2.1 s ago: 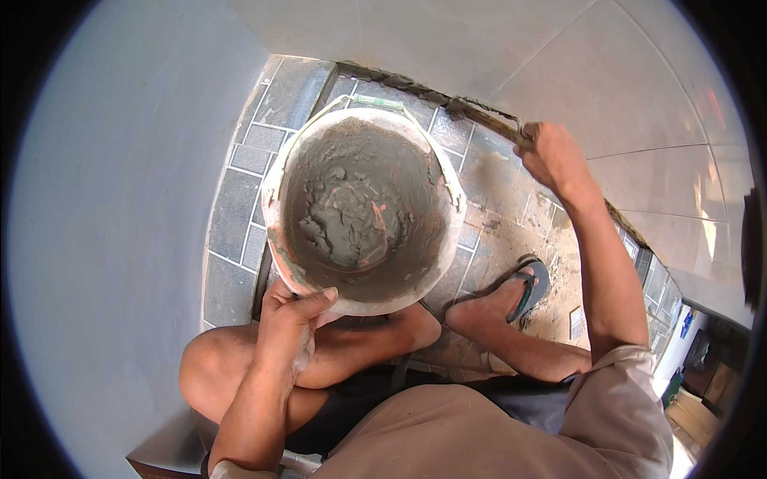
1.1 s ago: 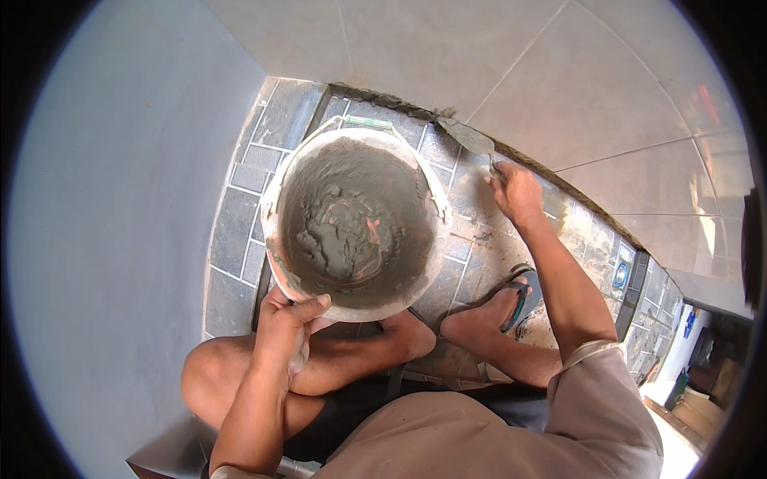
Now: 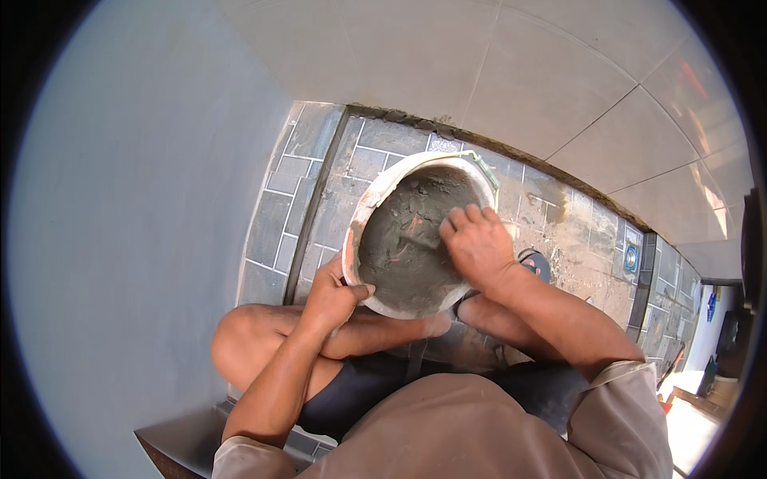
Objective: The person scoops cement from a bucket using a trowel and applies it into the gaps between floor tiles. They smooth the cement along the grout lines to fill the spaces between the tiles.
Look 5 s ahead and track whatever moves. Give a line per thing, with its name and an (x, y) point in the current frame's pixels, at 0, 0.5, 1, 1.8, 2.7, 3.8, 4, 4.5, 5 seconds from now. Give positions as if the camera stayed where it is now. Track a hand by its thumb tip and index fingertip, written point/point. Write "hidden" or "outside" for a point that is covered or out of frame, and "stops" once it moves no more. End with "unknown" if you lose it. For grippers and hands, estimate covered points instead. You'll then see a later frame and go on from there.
white cement bucket: (416, 235) (414, 231) (413, 224) (390, 212) (395, 213) (417, 224) (417, 225) (427, 230) (430, 234)
wooden-handled trowel: (422, 236) (418, 254) (391, 249) (522, 181) (525, 156) (411, 239) (425, 247) (422, 257) (428, 241)
left hand: (371, 294)/(370, 254) (372, 292)/(371, 263) (368, 288)/(365, 261) (349, 273)/(345, 253) (355, 276)/(351, 254) (372, 285)/(367, 243) (375, 288)/(366, 241) (382, 291)/(372, 238) (383, 289)/(381, 247)
right hand: (450, 239)/(447, 233) (450, 257)/(449, 252) (428, 279)/(429, 263) (538, 211)/(541, 206) (550, 166)/(549, 166) (446, 263)/(445, 267) (454, 261)/(453, 261) (458, 276)/(456, 273) (461, 244)/(459, 243)

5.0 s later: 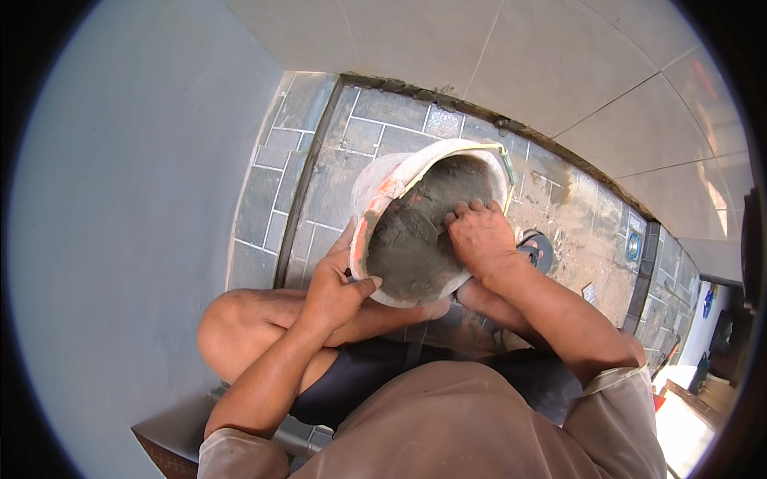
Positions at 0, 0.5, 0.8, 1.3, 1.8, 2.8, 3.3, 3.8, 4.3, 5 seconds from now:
white cement bucket: (428, 222) (422, 213) (396, 196) (393, 193) (399, 195) (396, 195) (405, 196) (415, 202) (417, 209) (423, 214)
wooden-handled trowel: (425, 225) (396, 243) (444, 218) (512, 156) (511, 128) (520, 146) (541, 136) (460, 217) (405, 241) (415, 241)
left hand: (376, 280)/(375, 235) (375, 281)/(372, 242) (356, 263)/(350, 238) (353, 262)/(349, 240) (362, 262)/(354, 238) (361, 263)/(354, 239) (370, 264)/(363, 240) (368, 269)/(364, 242) (367, 272)/(367, 241) (372, 281)/(363, 223)
right hand: (461, 231)/(459, 228) (441, 270)/(437, 252) (482, 258)/(484, 242) (525, 189)/(530, 181) (528, 145)/(536, 151) (532, 174)/(537, 172) (557, 159)/(562, 155) (494, 247)/(500, 240) (446, 267)/(444, 264) (453, 263)/(453, 259)

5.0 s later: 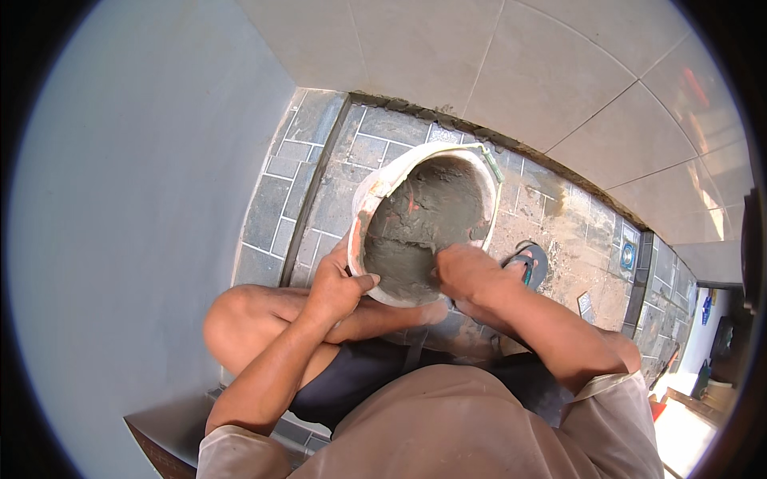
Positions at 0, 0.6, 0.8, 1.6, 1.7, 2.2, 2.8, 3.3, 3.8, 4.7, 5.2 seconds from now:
white cement bucket: (423, 223) (434, 231) (437, 227) (401, 200) (403, 203) (403, 203) (407, 207) (408, 210) (420, 213) (428, 229) (425, 229)
wooden-handled trowel: (416, 248) (425, 238) (406, 241) (505, 164) (500, 157) (502, 137) (519, 168) (495, 278) (446, 275) (435, 196) (415, 250)
left hand: (376, 282)/(369, 230) (380, 286)/(383, 238) (389, 287)/(387, 245) (372, 263)/(367, 243) (373, 264)/(367, 244) (372, 267)/(368, 245) (377, 265)/(373, 246) (367, 262)/(365, 239) (376, 268)/(373, 244) (377, 280)/(379, 235) (377, 281)/(374, 232)
right hand: (450, 268)/(450, 265) (452, 263)/(447, 252) (444, 270)/(444, 256) (519, 199)/(523, 189) (514, 189)/(518, 182) (521, 149)/(524, 147) (537, 221)/(540, 208) (528, 311)/(524, 292) (505, 298)/(500, 282) (446, 248)/(451, 248) (437, 265)/(445, 268)

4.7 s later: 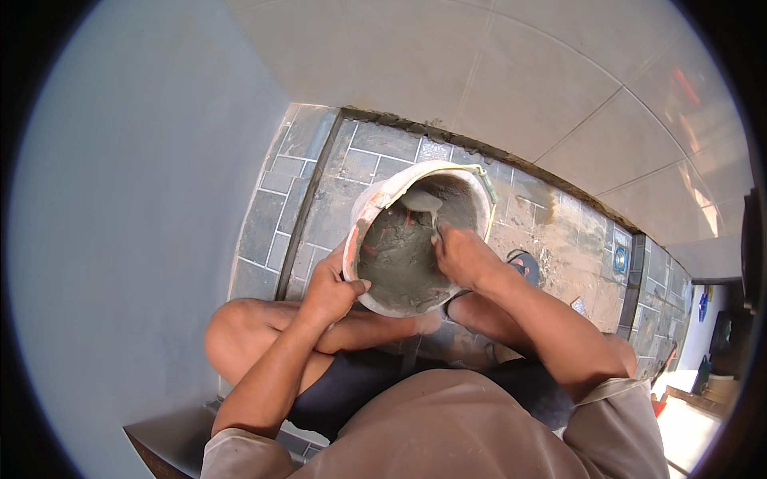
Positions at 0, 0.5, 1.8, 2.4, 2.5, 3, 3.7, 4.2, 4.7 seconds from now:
white cement bucket: (416, 237) (414, 237) (384, 217) (369, 217) stops
wooden-handled trowel: (423, 205) (404, 259) (425, 245) (479, 165) (479, 160) (483, 151) (488, 157) (480, 154) (512, 179)
left hand: (367, 288)/(368, 244) (367, 290)/(363, 242) (341, 277)/(339, 255) (332, 275)/(328, 254) stops
right hand: (435, 255)/(440, 256) (427, 273)/(435, 276) (460, 283)/(460, 270) (496, 191)/(500, 187) (496, 187)/(501, 184) (500, 166)/(505, 168) (507, 180)/(512, 175) (494, 177)/(498, 171) (527, 202)/(532, 197)

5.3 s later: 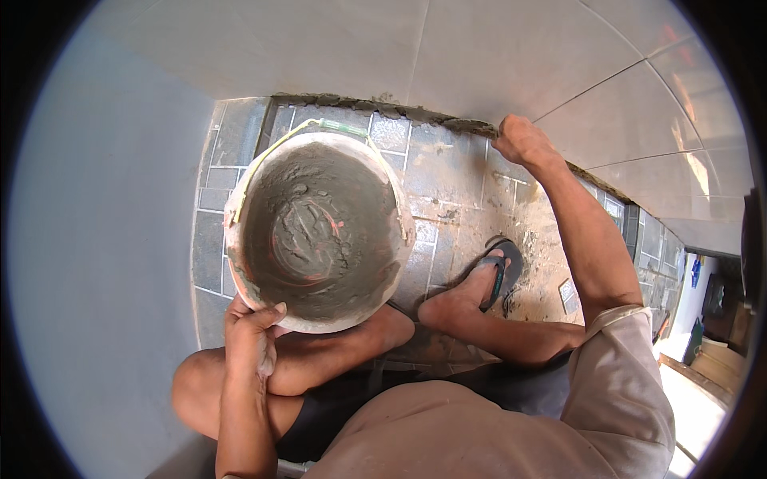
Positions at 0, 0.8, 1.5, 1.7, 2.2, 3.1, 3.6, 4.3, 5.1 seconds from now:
white cement bucket: (319, 231) (327, 231) (335, 238) (340, 243) (323, 228) (264, 182) (270, 204) (281, 232) (281, 233)
wooden-handled trowel: (478, 128) (340, 197) (344, 255) (347, 258) (320, 287) (398, 232) (383, 265) (399, 130) (415, 118)
left hand: (279, 306)/(272, 281) (289, 306)/(284, 277) (296, 316)/(282, 258) (300, 312)/(296, 269) (284, 302)/(283, 272) (237, 295)/(216, 257) (240, 285)/(233, 259) (237, 296)/(232, 275) (243, 302)/(239, 283)
right hand: (498, 140)/(508, 140) (384, 234)/(383, 227) (383, 275)/(389, 274) (373, 299)/(382, 291) (354, 302)/(348, 319) (474, 267)/(461, 237) (416, 317)/(413, 292) (424, 158)/(431, 157) (428, 154)/(433, 139)

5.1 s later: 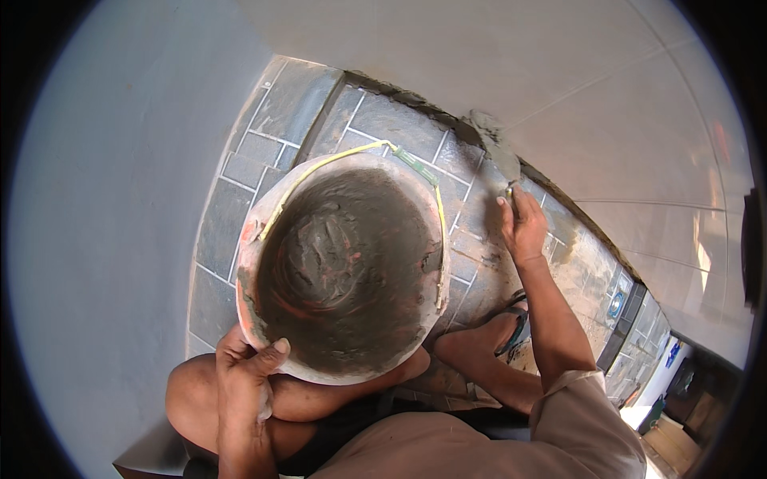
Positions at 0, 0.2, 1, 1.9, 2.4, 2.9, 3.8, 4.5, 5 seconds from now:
white cement bucket: (342, 267) (342, 267) (340, 268) (343, 268) (344, 270) (366, 261) (389, 286) (347, 212) (344, 215)
wooden-handled trowel: (501, 158) (462, 156) (478, 135) (494, 163) (549, 180) (386, 203) (367, 312) (468, 315) (386, 322)
left hand: (285, 343)/(278, 315) (288, 344)/(281, 313) (287, 341)/(282, 309) (288, 339)/(285, 310) (294, 337)/(291, 306) (308, 324)/(305, 287) (331, 332)/(332, 290) (294, 309)/(279, 263) (287, 309)/(272, 268)
right hand: (502, 201)/(511, 187) (478, 197)/(486, 183) (496, 173)/(504, 172) (508, 204)/(514, 202) (566, 233)/(572, 227) (423, 265)/(427, 253) (384, 337)/(388, 341) (501, 371)/(505, 351) (415, 369)/(416, 351)

